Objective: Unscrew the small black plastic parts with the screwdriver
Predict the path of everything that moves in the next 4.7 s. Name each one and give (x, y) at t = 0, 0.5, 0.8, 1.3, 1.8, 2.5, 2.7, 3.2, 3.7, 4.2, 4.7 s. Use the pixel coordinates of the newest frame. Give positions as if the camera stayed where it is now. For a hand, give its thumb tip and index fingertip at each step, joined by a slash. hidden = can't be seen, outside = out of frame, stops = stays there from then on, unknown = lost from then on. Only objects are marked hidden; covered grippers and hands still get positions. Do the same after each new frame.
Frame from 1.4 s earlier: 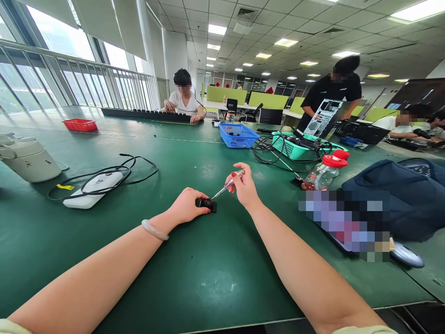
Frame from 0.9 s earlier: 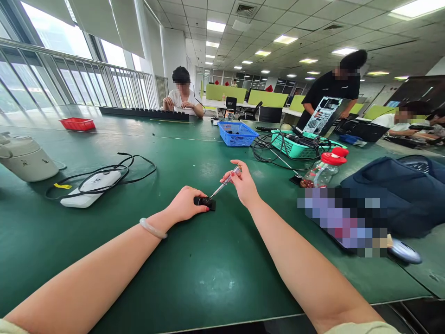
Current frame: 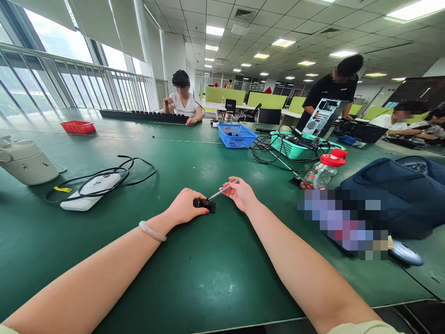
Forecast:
slim silver screwdriver: (224, 189) (224, 194) (225, 185) (217, 187) (216, 188) (215, 186) (219, 185) (221, 185) (219, 184) (215, 187) (220, 183)
left hand: (209, 210)/(207, 203) (207, 207)/(206, 199) (205, 205)/(205, 197) (203, 205)/(206, 193) (202, 205)/(205, 194) (202, 205)/(206, 193) (202, 204)/(207, 191) (201, 203)/(205, 191) (201, 201)/(206, 190) (202, 201)/(206, 193) (197, 193)/(204, 186)
right hand: (228, 181)/(231, 179) (225, 180)/(227, 177) (228, 173)/(231, 167) (212, 187)/(216, 176) (217, 182)/(215, 173) (209, 187)/(211, 181) (215, 181)/(220, 178) (226, 178)/(227, 172) (222, 180)/(220, 173) (217, 187)/(213, 176) (223, 180)/(223, 178)

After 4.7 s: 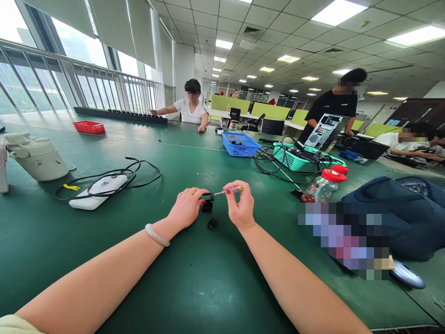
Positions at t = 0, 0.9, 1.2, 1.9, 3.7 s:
slim silver screwdriver: (225, 192) (232, 201) stops
black plastic housing: (207, 205) (209, 214) (209, 211) (146, 239) (84, 222)
left hand: (201, 200)/(208, 194) (220, 224)/(217, 206) (216, 212)/(214, 209) (157, 237)/(150, 237) unknown
right hand: (228, 190)/(228, 188) (239, 183)/(239, 187) (233, 185)/(233, 189) stops

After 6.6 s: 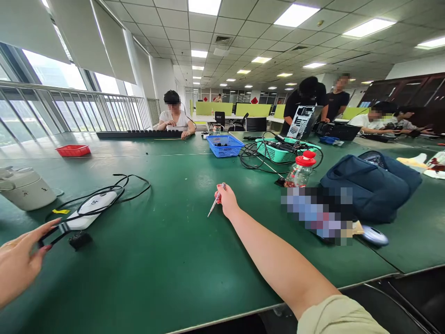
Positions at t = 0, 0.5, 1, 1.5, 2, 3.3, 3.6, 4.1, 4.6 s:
slim silver screwdriver: (216, 201) (216, 202) (215, 201) (221, 195) (220, 182) (217, 191) stops
black plastic housing: hidden (80, 238) (147, 223) (203, 209) stops
right hand: (216, 184)/(218, 187) (216, 184)/(218, 187) (215, 183)/(218, 187) (232, 175)/(228, 186) (221, 177)/(223, 180) (217, 182)/(222, 182) (217, 182)/(222, 178) (218, 181)/(224, 180) (219, 181)/(226, 180)

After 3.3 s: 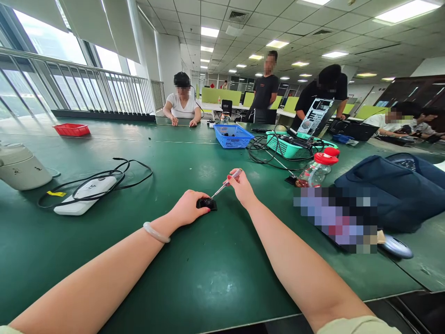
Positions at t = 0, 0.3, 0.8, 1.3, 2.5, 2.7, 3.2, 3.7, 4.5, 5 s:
right hand: (226, 175)/(231, 174) (226, 174)/(231, 170) (227, 174)/(234, 172) (229, 173)/(236, 172) (227, 175)/(231, 169) (226, 174)/(231, 170) (224, 177)/(229, 176) (225, 177)/(229, 178) (218, 184)/(219, 176) (226, 175)/(233, 169)

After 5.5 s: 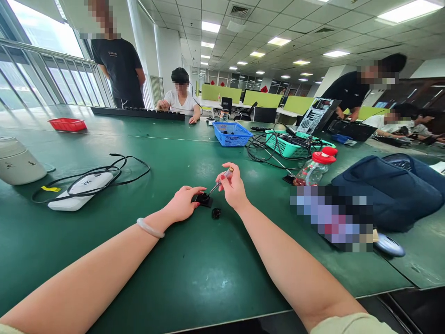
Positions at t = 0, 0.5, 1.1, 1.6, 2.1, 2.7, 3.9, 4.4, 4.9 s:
slim silver screwdriver: (221, 182) (219, 183) (211, 187) (217, 184) (211, 189) (222, 184) (215, 180) (229, 176) (237, 178)
left hand: (197, 203)/(205, 189) (199, 203)/(206, 189) (205, 208)/(204, 194) (202, 207)/(210, 189) (204, 207)/(207, 193) (197, 203)/(208, 188) (206, 203)/(207, 186) (193, 190)/(198, 179) (209, 200)/(197, 180)
right hand: (220, 176)/(222, 169) (217, 177)/(221, 172) (204, 192)/(203, 182) (214, 181)/(214, 175) (207, 188)/(210, 184) (220, 177)/(221, 171) (209, 183)/(214, 183) (233, 166)/(236, 169) (242, 166)/(244, 170)

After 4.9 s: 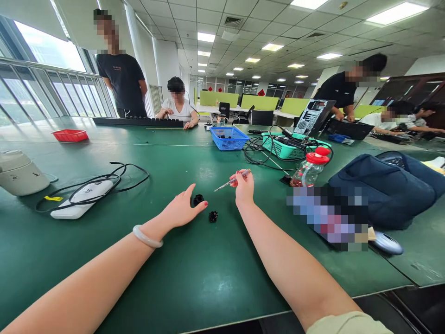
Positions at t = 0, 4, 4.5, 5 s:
slim silver screwdriver: (232, 181) (223, 189) stops
black plastic housing: (198, 199) hidden (52, 235) (58, 229)
right hand: (237, 169)/(239, 173) (223, 178)/(225, 179) stops

